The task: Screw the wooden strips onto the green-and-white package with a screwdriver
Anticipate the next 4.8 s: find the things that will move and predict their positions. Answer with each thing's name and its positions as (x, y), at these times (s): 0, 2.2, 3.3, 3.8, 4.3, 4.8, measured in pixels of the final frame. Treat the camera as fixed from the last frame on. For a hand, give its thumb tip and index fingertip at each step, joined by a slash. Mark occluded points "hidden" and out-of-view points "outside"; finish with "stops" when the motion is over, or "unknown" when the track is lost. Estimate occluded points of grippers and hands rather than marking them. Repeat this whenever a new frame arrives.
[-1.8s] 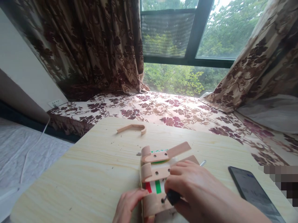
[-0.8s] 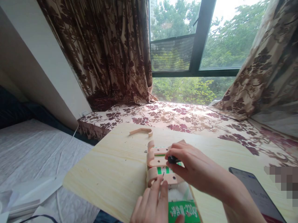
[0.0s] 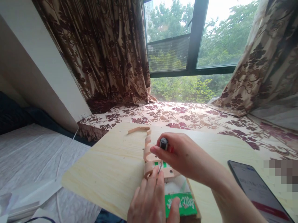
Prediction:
black-handled screwdriver: (163, 150) (156, 151) (156, 150) (154, 150) (154, 149) (149, 151)
left hand: (169, 198)/(161, 172) (165, 187)/(158, 168) stops
right hand: (154, 149)/(166, 156) (152, 154)/(156, 152) (155, 154)/(150, 151) (155, 153)/(153, 155) (153, 153)/(155, 154) (152, 155)/(150, 152)

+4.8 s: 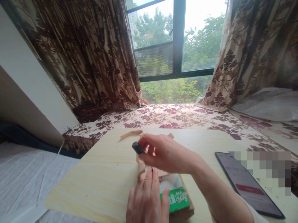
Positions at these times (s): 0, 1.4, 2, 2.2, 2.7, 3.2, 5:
black-handled screwdriver: (141, 152) (146, 150) (145, 148) (145, 150) (144, 148) (144, 148) (149, 148)
right hand: (144, 156)/(141, 154) (147, 154)/(146, 154) (143, 155)/(147, 154) (146, 155)/(144, 153) (144, 153)/(147, 154) (143, 155)/(147, 153) (147, 151)/(147, 148)

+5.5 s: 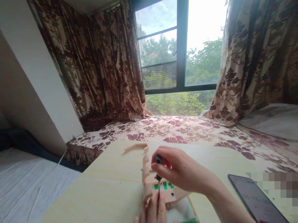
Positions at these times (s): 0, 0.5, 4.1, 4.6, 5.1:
black-handled screwdriver: (159, 167) (158, 169) (156, 175) (154, 177) (153, 180)
right hand: (154, 168)/(158, 171) (153, 171)/(158, 171) (160, 176)/(160, 179) (160, 182)/(159, 186) (158, 179)/(154, 183)

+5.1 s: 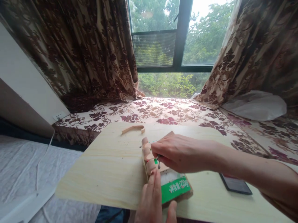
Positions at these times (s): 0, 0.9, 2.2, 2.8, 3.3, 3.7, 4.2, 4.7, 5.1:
black-handled screwdriver: (158, 158) (151, 155) (150, 151) stops
right hand: (162, 157)/(159, 160) (153, 154)/(148, 155) (151, 152)/(153, 156) (150, 153)/(150, 151) (150, 152)/(150, 151) (150, 152)/(150, 150) (150, 150)/(151, 150) (150, 148)/(151, 150) (150, 152)/(150, 152)

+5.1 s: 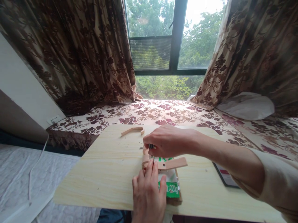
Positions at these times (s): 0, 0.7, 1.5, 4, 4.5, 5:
black-handled screwdriver: (152, 148) (151, 147) (149, 147) (146, 146) (150, 148) (149, 146)
right hand: (152, 150)/(152, 150) (150, 148)/(152, 147) (149, 149)/(151, 150) (145, 147)/(146, 146) (149, 153)/(148, 151) (149, 150)/(148, 149)

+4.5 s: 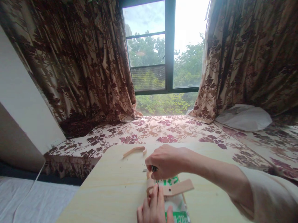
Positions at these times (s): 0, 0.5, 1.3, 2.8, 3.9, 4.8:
right hand: (154, 176)/(153, 173) (154, 173)/(154, 171) (154, 170)/(156, 169) (159, 174)/(158, 177) (157, 172)/(157, 172) (159, 172)/(157, 169)

